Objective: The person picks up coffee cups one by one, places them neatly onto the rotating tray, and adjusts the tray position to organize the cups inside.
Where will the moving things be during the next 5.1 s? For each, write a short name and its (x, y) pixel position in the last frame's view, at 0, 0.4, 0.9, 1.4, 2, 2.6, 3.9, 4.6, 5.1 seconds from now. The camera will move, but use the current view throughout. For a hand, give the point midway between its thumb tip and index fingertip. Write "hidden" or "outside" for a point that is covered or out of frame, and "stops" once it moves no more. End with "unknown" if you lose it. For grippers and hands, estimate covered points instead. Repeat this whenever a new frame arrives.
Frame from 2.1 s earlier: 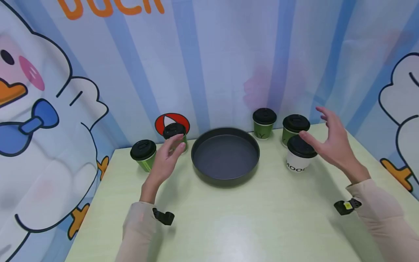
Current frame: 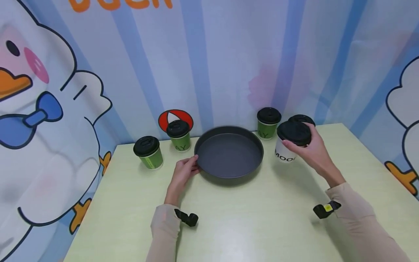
white coffee cup with black lid: (291, 141) (254, 137) (221, 153) (214, 156) (213, 157) (213, 157) (204, 145) stops
right hand: (285, 131) (250, 128) (218, 142) (210, 148) (227, 140) (255, 150) (255, 156) (276, 128) (291, 114)

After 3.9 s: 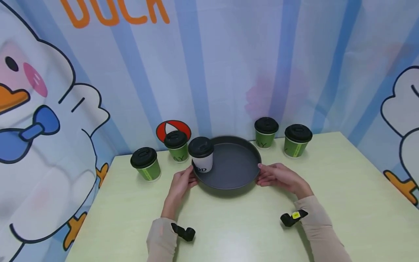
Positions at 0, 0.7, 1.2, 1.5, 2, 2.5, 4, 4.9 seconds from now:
green coffee cup with black lid: (297, 140) (297, 140) (297, 140) (295, 140) (295, 140) (295, 142) (234, 153) (215, 169)
right hand: (254, 166) (274, 138) (288, 123) (287, 127) (286, 130) (286, 131) (225, 142) (207, 159)

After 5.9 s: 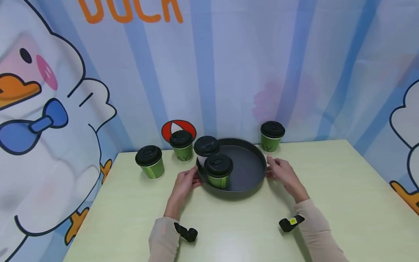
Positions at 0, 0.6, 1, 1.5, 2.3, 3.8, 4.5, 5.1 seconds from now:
white coffee cup with black lid: (207, 153) (211, 147) (216, 144) (220, 142) stops
green coffee cup with black lid: (219, 171) (211, 167) (208, 162) (207, 158) stops
green coffee cup with black lid: (272, 136) (272, 136) (272, 136) (272, 136) (270, 136) (277, 131) (243, 155) (227, 171)
right hand: (261, 156) (258, 167) (258, 169) (261, 165) (266, 126) (271, 122) (238, 145) (220, 163)

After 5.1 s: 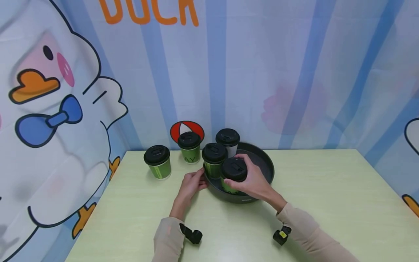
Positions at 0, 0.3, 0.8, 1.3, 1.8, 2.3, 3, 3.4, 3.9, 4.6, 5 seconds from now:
white coffee cup with black lid: (228, 146) (228, 146) (228, 146) (228, 146) (233, 145) (239, 144) (252, 148) (255, 151) stops
green coffee cup with black lid: (215, 160) (215, 160) (215, 160) (215, 160) (215, 155) (217, 150) (227, 145) (231, 145) stops
green coffee cup with black lid: (234, 175) (232, 176) (232, 176) (232, 176) (225, 175) (220, 172) (214, 162) (214, 158) stops
left hand: (205, 168) (205, 169) (205, 169) (205, 168) (205, 168) (205, 168) (205, 169) (205, 168) (198, 160) (162, 150) (161, 152)
right hand: (228, 166) (226, 168) (227, 166) (269, 158) (265, 174) stops

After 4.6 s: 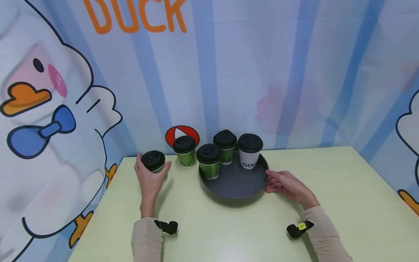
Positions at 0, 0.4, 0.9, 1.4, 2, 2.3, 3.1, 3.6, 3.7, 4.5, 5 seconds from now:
white coffee cup with black lid: (249, 151) (249, 151) (249, 151) (249, 151) (249, 151) (249, 151) (249, 151) (249, 151) (249, 151) (256, 157) (258, 164)
green coffee cup with black lid: (225, 147) (225, 147) (225, 147) (225, 147) (225, 147) (225, 147) (225, 147) (225, 147) (225, 147) (234, 146) (243, 148)
green coffee cup with black lid: (209, 162) (209, 162) (209, 162) (209, 162) (209, 162) (209, 162) (209, 162) (209, 162) (209, 162) (213, 153) (219, 149)
green coffee cup with black lid: (155, 166) (155, 167) (169, 155) (207, 160) (225, 172) (227, 176) (224, 178) (224, 178) (224, 178) (216, 174) (212, 167)
left hand: (158, 155) (157, 158) (172, 146) (207, 150) (224, 161) (226, 166) (220, 164) (196, 163) (199, 169) (202, 173) (201, 173)

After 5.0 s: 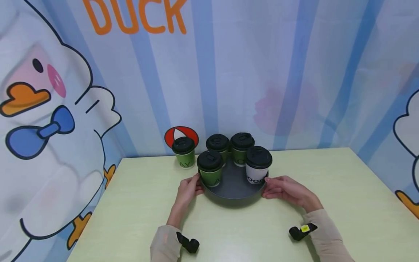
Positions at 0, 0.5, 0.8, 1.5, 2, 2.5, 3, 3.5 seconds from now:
green coffee cup with black lid: (185, 152) (185, 152) (185, 152) (186, 151) (182, 153) (174, 143) (215, 164) (238, 178)
left hand: (201, 174) (191, 165) (177, 145) (188, 140) (185, 143) (177, 135) (216, 153) (237, 165)

